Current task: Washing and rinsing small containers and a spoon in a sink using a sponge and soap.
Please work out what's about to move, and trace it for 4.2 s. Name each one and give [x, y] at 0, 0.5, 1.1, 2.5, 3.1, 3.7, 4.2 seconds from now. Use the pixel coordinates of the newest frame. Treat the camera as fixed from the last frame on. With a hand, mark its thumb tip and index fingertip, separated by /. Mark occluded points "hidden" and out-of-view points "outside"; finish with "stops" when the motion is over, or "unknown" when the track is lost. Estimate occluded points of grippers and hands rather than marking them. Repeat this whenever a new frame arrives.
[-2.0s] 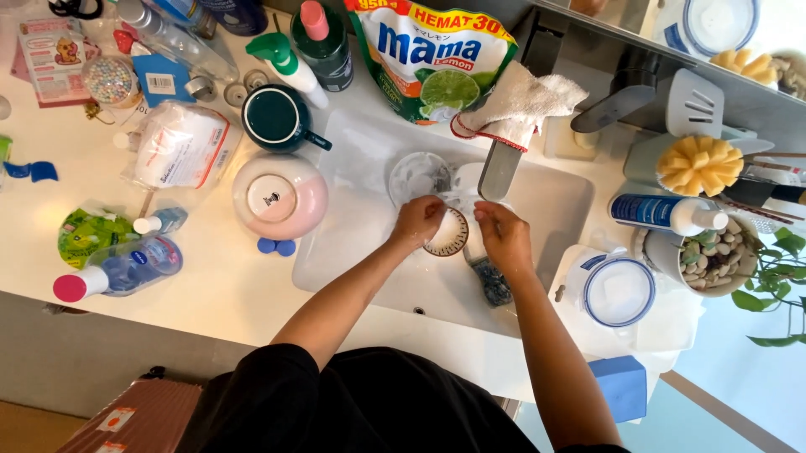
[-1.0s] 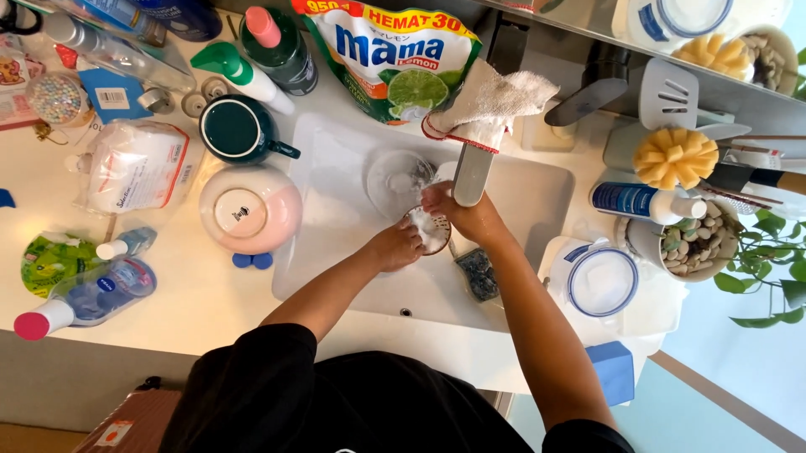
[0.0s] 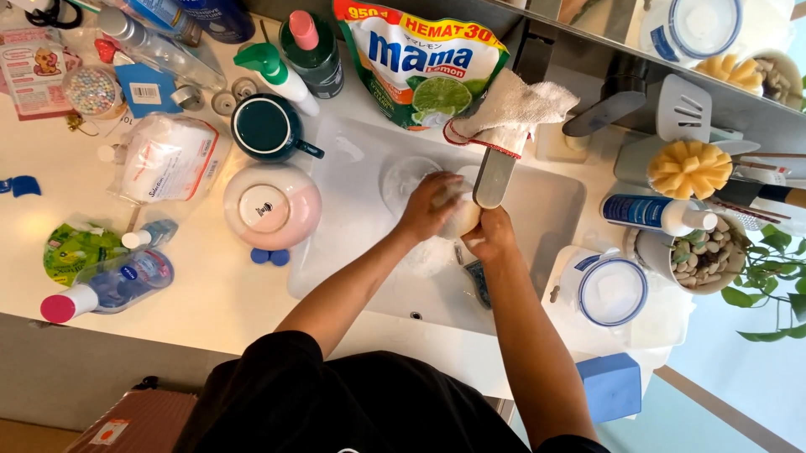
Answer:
small patterned ceramic bowl: [458, 211] [447, 210] [416, 219] [439, 195] [443, 207] [452, 192] [443, 186]
left hand: [461, 194]/[462, 180] [441, 184]/[449, 174] [403, 183]/[430, 192] [422, 162]/[450, 175] [439, 182]/[442, 186] [430, 154]/[460, 168] [428, 161]/[450, 172]
right hand: [477, 190]/[466, 190] [463, 177]/[454, 184] [475, 150]/[460, 181] [428, 221]/[434, 218] [448, 199]/[441, 199] [435, 219]/[443, 211] [430, 197]/[435, 202]

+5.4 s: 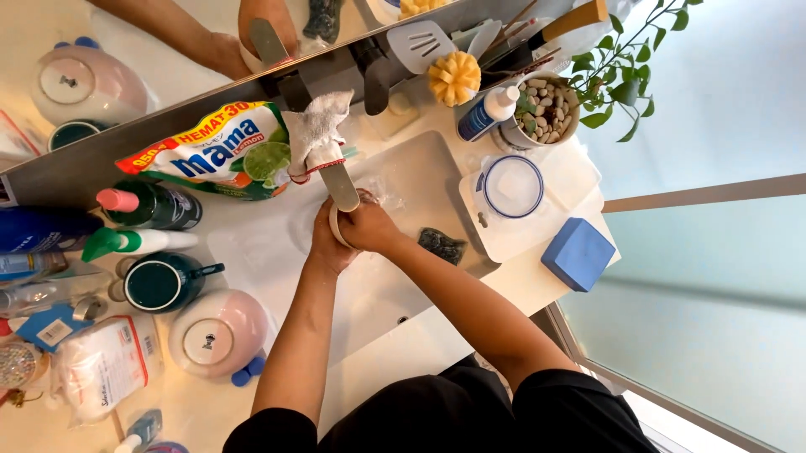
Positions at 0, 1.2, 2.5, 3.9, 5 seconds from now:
small patterned ceramic bowl: [343, 223] [348, 250] [598, 236] [551, 175] [551, 175]
clear round plastic lid: [310, 226] [310, 226] [310, 226] [331, 237] [349, 230]
left hand: [336, 199]/[358, 198] [321, 236]/[337, 235] [427, 255]/[413, 252] [320, 244]/[318, 236] [319, 238]/[320, 232]
right hand: [345, 224]/[346, 220] [347, 282]/[360, 211] [592, 271]/[590, 208] [381, 225]/[381, 237] [366, 214]/[363, 208]

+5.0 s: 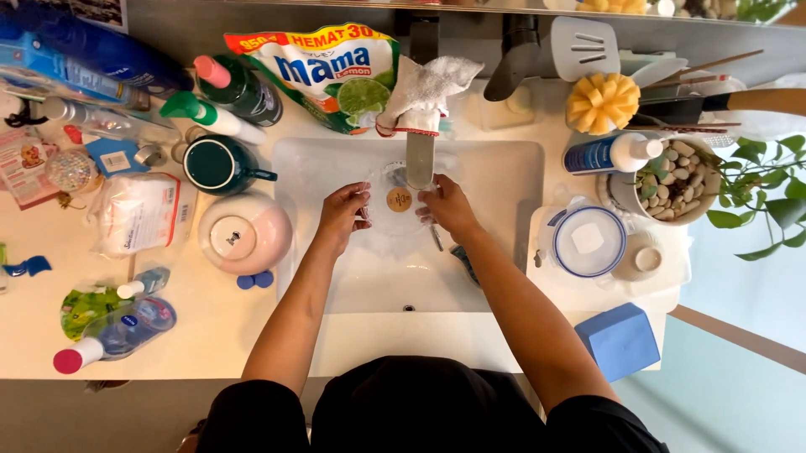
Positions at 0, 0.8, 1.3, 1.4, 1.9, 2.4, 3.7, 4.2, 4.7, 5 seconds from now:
clear round plastic lid: [398, 200] [420, 210] [386, 218] [368, 237] [362, 242] [373, 230] [347, 266] [351, 264] [372, 237] [409, 200]
clear plastic tub: [435, 193] [435, 193] [441, 191] [431, 188] [398, 194] [423, 212] [405, 189] [397, 203] [443, 205] [457, 203]
left hand: [367, 195]/[370, 188] [399, 190]/[411, 185] [357, 200]/[368, 196] [345, 211]/[356, 210] [360, 206]/[380, 231] [376, 194]/[391, 208] [341, 224]/[351, 215] [338, 212]/[348, 234] [351, 208]/[359, 213] [412, 191]/[418, 179]
right hand: [421, 194]/[422, 186] [432, 256]/[429, 238] [440, 212]/[451, 167] [439, 211]/[453, 159] [427, 210]/[408, 177] [452, 209]/[431, 209] [429, 227]/[416, 222] [414, 189]/[405, 184] [469, 197]/[466, 199] [479, 226]/[473, 222]

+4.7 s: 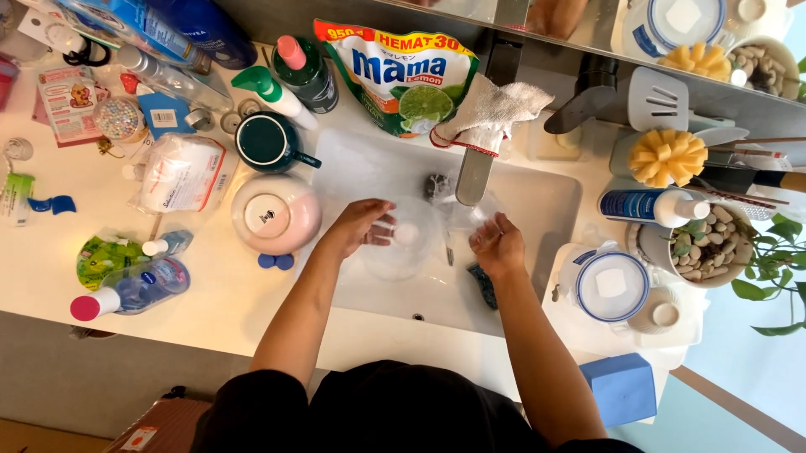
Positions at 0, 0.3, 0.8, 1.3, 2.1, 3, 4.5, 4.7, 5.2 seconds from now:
clear round plastic lid: [402, 235] [443, 207] [402, 242] [391, 276] [406, 292] [335, 296] [424, 241] [425, 240] [414, 239]
clear plastic tub: [472, 219] [492, 220] [446, 223] [433, 224] [439, 249] [419, 234] [454, 203] [454, 205] [438, 209]
pink ceramic bowl: [276, 214] [276, 214] [276, 214] [276, 214] [276, 214] [289, 237] [656, 319] [657, 314] [653, 309]
left hand: [388, 203]/[393, 210] [448, 199]/[456, 188] [384, 226]/[394, 216] [432, 228]/[425, 200] [428, 248]/[424, 243] [342, 243]/[362, 226] [449, 198]/[436, 194] [450, 199]/[436, 199] [439, 195]/[427, 195]
right hand: [500, 217]/[497, 218] [509, 246]/[503, 242] [465, 241]/[449, 230] [464, 214]/[455, 208] [294, 214]/[319, 192] [316, 272]/[344, 214] [685, 341]/[676, 318] [688, 335]/[679, 314] [676, 324]/[677, 320]

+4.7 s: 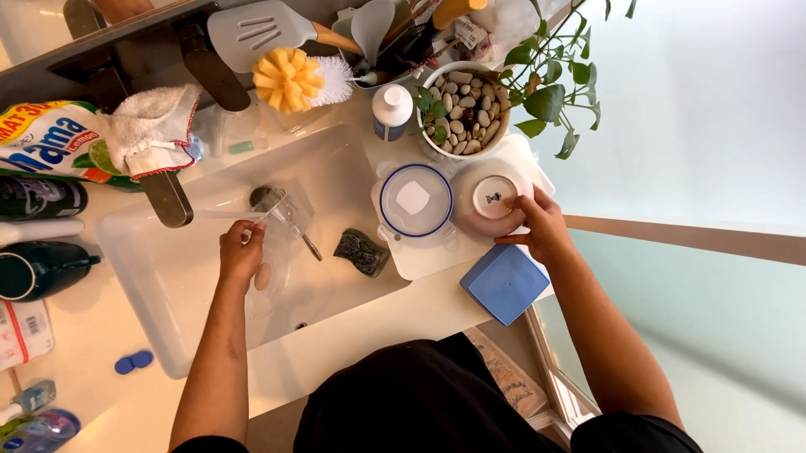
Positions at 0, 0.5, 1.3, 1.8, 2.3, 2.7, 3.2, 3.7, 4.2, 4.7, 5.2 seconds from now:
clear round plastic lid: [262, 274] [267, 275] [201, 306] [220, 333] [264, 282] [293, 263] [360, 220] [411, 184] stops
clear plastic tub: [282, 224] [278, 234] [259, 253] [282, 277] [502, 207] [499, 202] [494, 219] stops
blue square container: [505, 283] [505, 283] [505, 283] [505, 283] [505, 283] [505, 283] [505, 283] [505, 283] [505, 283] [482, 279] [450, 300]
left hand: [263, 225]/[259, 232] [262, 226]/[258, 232] [209, 261]/[217, 272] [246, 281]/[264, 293] [226, 256]/[259, 275] [253, 257]/[262, 264] [319, 221]/[326, 220] [388, 199]/[386, 192] [367, 219]/[345, 188] [388, 218]/[359, 182] [394, 217]/[367, 184]
right hand: [515, 202]/[512, 184] [501, 199]/[515, 191] [421, 259]/[433, 250] [289, 306]/[306, 240] [524, 215]/[549, 189] [512, 214]/[538, 189] [501, 234]/[537, 200] [504, 235]/[538, 205] [531, 242]/[560, 223] [509, 281]/[524, 274] [491, 299]/[492, 285]

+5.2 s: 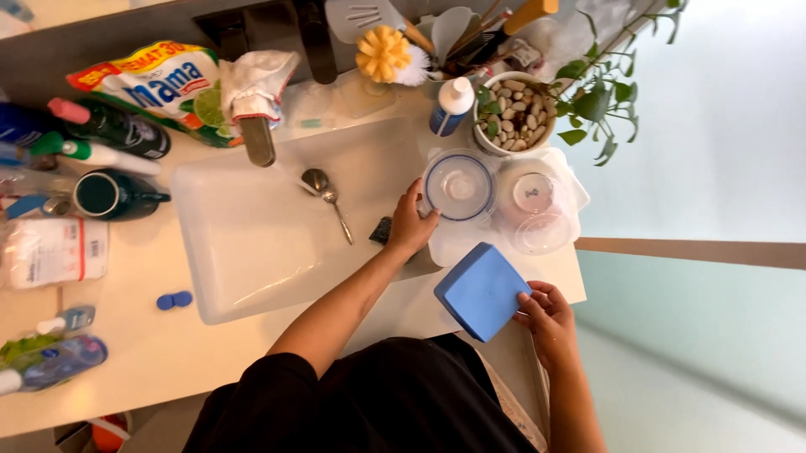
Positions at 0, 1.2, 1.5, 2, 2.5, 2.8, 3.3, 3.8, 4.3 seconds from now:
blue square container: [484, 291] [349, 196] [330, 193] [407, 196] [461, 181] stops
metal spoon: [335, 206] [335, 206] [335, 206] [335, 206] [335, 206] [335, 206] [316, 207] [269, 197] [285, 182]
left hand: [437, 211]/[418, 177] [352, 202]/[321, 198] [342, 210]/[302, 203] [345, 204]/[329, 201] [343, 213]/[326, 214] [341, 202]/[322, 212] [336, 207]/[322, 198] [329, 207]/[322, 201] [301, 191]/[308, 188]
right hand: [523, 297]/[524, 286] [352, 263]/[380, 220] [352, 231]/[347, 202] [406, 246]/[425, 225] [460, 222]/[482, 219] [456, 245]/[473, 240] [341, 246]/[346, 239] [279, 171]/[295, 185] [301, 190]/[309, 179]

